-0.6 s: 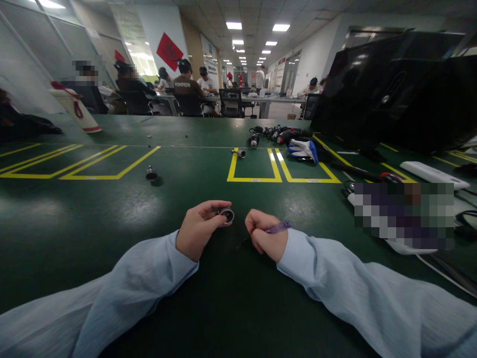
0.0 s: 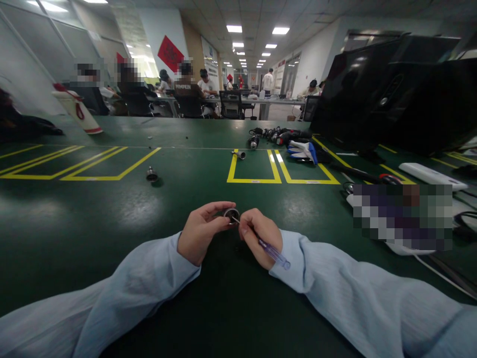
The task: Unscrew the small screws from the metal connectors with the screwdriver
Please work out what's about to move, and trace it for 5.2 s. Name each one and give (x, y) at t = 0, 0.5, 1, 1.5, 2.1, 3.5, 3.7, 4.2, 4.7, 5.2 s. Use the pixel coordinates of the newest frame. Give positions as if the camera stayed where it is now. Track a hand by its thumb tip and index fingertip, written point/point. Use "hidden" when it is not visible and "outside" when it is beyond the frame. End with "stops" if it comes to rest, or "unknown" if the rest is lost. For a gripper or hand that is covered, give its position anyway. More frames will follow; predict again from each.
purple-handled screwdriver: (264, 246) (262, 242) (264, 245) (264, 243) (264, 229) (269, 226) (260, 233) (254, 235) (262, 242) (255, 242)
left hand: (234, 219)/(235, 205) (237, 220)/(238, 210) (237, 219)/(239, 208) (236, 220)/(239, 209) (229, 213)/(229, 203) (233, 220)/(235, 209) (229, 214)/(231, 205) (229, 214)/(231, 204) (223, 208)/(227, 202) (229, 220)/(233, 204)
right hand: (247, 229)/(244, 234) (244, 227)/(242, 230) (247, 228)/(243, 231) (246, 228)/(244, 229) (249, 242)/(245, 235) (245, 233)/(239, 241) (242, 239)/(237, 238) (239, 242)/(236, 244) (240, 234)/(237, 233) (238, 229)/(238, 229)

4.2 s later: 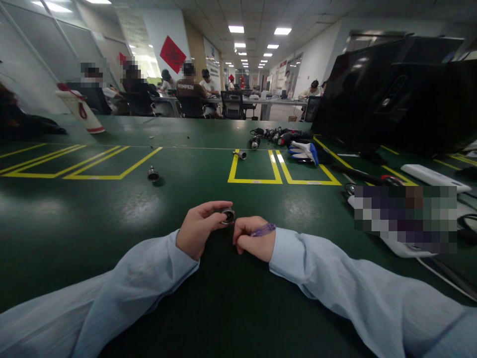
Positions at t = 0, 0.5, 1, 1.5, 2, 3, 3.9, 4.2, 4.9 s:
purple-handled screwdriver: (255, 235) (262, 242) (256, 242) (253, 247) (253, 246) (257, 247) (262, 276) (259, 285) (257, 286)
round metal connector: (228, 216) (224, 212) (230, 215) (229, 216) (229, 218) hidden (128, 176) (128, 176) (123, 180)
right hand: (240, 242)/(237, 244) (241, 234)/(238, 233) (239, 229)/(239, 229) (238, 232)/(234, 233) (239, 231)/(235, 232) (239, 235)/(235, 236) (241, 260)/(229, 258) (243, 274)/(232, 267) (244, 274)/(233, 268)

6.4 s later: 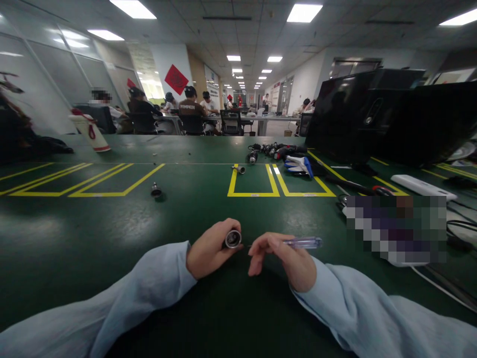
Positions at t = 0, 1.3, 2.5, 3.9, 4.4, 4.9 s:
purple-handled screwdriver: (287, 243) (296, 243) (296, 247) (289, 244) (294, 248) (291, 243)
round metal connector: (233, 239) (255, 246) (255, 245) (255, 244) (257, 247) (257, 249)
left hand: (240, 245)/(240, 237) (262, 248)/(260, 255) (261, 246)/(259, 251) (259, 247)/(255, 253) (262, 250)/(259, 254) (261, 252)/(259, 257)
right hand: (269, 234)/(251, 256) (269, 237)/(265, 249) (268, 237)/(265, 248) (265, 237)/(261, 247) (267, 239)/(264, 253) (266, 237)/(263, 253)

